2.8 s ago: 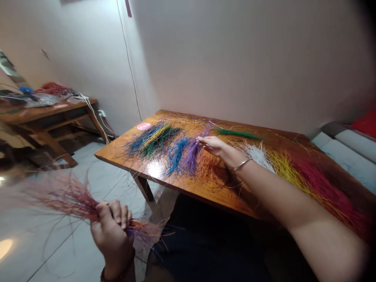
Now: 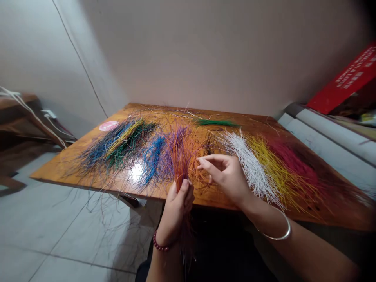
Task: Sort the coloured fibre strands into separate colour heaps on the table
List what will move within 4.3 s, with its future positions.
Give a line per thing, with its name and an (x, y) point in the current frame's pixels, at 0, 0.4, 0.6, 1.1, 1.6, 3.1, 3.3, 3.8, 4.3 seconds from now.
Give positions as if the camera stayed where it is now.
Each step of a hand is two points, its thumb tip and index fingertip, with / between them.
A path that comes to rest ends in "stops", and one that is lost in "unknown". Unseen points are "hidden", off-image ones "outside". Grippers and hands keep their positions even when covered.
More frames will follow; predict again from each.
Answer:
orange and purple fibre bundle: (180, 172) (186, 173) (187, 174) (188, 174) (189, 174) (95, 206) (100, 204) (109, 199) (132, 182)
left hand: (189, 180)/(189, 187) (193, 181)/(192, 189) (193, 180)/(195, 190) (195, 180)/(198, 187) (196, 180)/(198, 189) (113, 201)/(123, 206) (118, 196)/(126, 202) (127, 194)/(134, 203) (146, 183)/(150, 191)
right hand: (197, 162)/(194, 163) (199, 168)/(197, 171) (196, 174)/(195, 178) (197, 178)/(195, 179) (198, 178)/(197, 179) (173, 136)/(172, 139) (178, 139)/(179, 141) (186, 145)/(187, 147) (196, 139)/(197, 140)

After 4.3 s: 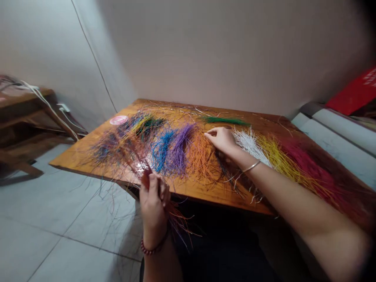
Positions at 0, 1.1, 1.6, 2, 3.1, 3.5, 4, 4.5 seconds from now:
orange and purple fibre bundle: (144, 172) (175, 166) (174, 166) (175, 166) (141, 177) (149, 173) (165, 170) (173, 171)
left hand: (157, 173)/(160, 182) (187, 169)/(187, 171) (184, 168)/(186, 176) (185, 169)/(186, 178) (153, 177)/(160, 184) (159, 174)/(164, 181) (178, 168)/(179, 174) (185, 170)/(185, 178)
right hand: (205, 136)/(205, 137) (183, 168)/(183, 168) (186, 166)/(185, 168) (185, 167)/(184, 168) (212, 119)/(216, 124) (186, 128)/(190, 131) (178, 164)/(177, 162) (183, 158)/(182, 159)

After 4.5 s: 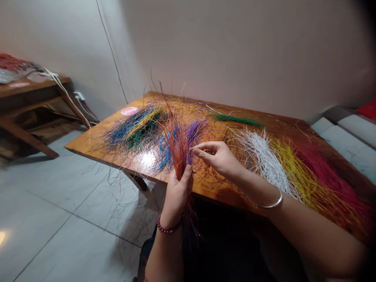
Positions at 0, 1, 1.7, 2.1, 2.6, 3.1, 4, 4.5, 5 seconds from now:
orange and purple fibre bundle: (180, 164) (179, 164) (136, 173) (165, 164) (186, 164) (186, 164) stops
left hand: (192, 165)/(192, 173) (189, 165)/(191, 174) (152, 170)/(157, 178) (177, 163)/(179, 170) (196, 169)/(197, 176) (197, 169)/(198, 176) stops
right hand: (192, 152)/(190, 153) (202, 142)/(202, 145) (191, 122)/(193, 126) (187, 142)/(188, 144) (195, 157)/(195, 157) (195, 164)/(194, 164) (192, 159)/(194, 161) (196, 159)/(197, 161) (196, 158)/(196, 160)

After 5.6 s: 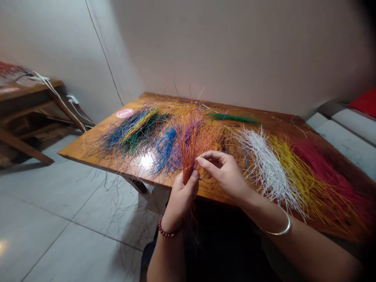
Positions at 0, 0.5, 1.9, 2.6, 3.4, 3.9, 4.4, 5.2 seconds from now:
orange and purple fibre bundle: (187, 167) (188, 167) (189, 168) (190, 168) (191, 167) (193, 167) stops
small bunch of purple fibres: hidden hidden (215, 171) (217, 174) (218, 173) (220, 171) (212, 161) (217, 163)
left hand: (197, 171)/(198, 178) (199, 172)/(201, 176) (200, 174)/(202, 172) (201, 173)/(204, 169) (201, 175)/(204, 171) (202, 174)/(204, 177) (204, 174)/(203, 179) (207, 173)/(207, 175)
right hand: (197, 160)/(197, 163) (197, 163)/(196, 162) (194, 166)/(194, 165) (196, 167)/(196, 166) (196, 168)/(195, 166) (199, 163)/(201, 168) (212, 153)/(206, 160) (201, 162)/(202, 162)

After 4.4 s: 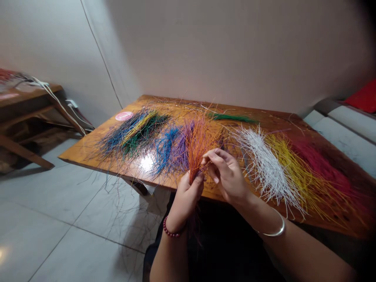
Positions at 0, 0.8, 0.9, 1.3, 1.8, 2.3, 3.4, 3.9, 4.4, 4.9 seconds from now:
right hand: (209, 153)/(204, 160) (199, 162)/(200, 162) (199, 163)/(199, 162) (197, 163)/(195, 164) (196, 165)/(198, 167) (204, 163)/(205, 164) (221, 147)/(217, 134) (213, 144)/(218, 146) (213, 141)/(212, 145) (230, 134)/(223, 126)

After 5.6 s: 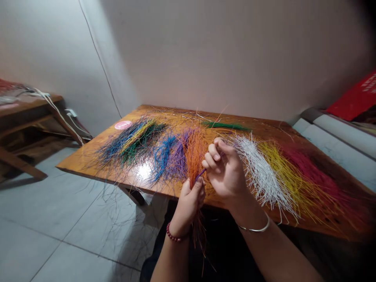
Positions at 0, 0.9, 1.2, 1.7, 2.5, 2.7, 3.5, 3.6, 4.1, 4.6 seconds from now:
orange and purple fibre bundle: (193, 172) (191, 173) (191, 174) (193, 174) (171, 169) (138, 179) (170, 168) (178, 167) (200, 161) (203, 161)
small bunch of purple fibres: (204, 170) (210, 171) (209, 182) (210, 179) (245, 171) (272, 146) hidden hidden hidden hidden
left hand: (204, 177)/(199, 186) (199, 177)/(201, 178) (199, 178)/(200, 179) (202, 179)/(204, 176) (180, 173)/(186, 189) (151, 175)/(156, 188) (174, 174)/(183, 175) (180, 172)/(188, 176) (205, 165)/(201, 173) (208, 167)/(204, 174)
right hand: (218, 141)/(218, 151) (212, 165)/(213, 157) (210, 179)/(217, 170) (202, 181)/(199, 179) (232, 170)/(231, 168) (270, 143)/(272, 145) (192, 143)/(191, 154) (200, 157)/(194, 160) (215, 151)/(210, 148) (242, 140)/(233, 142)

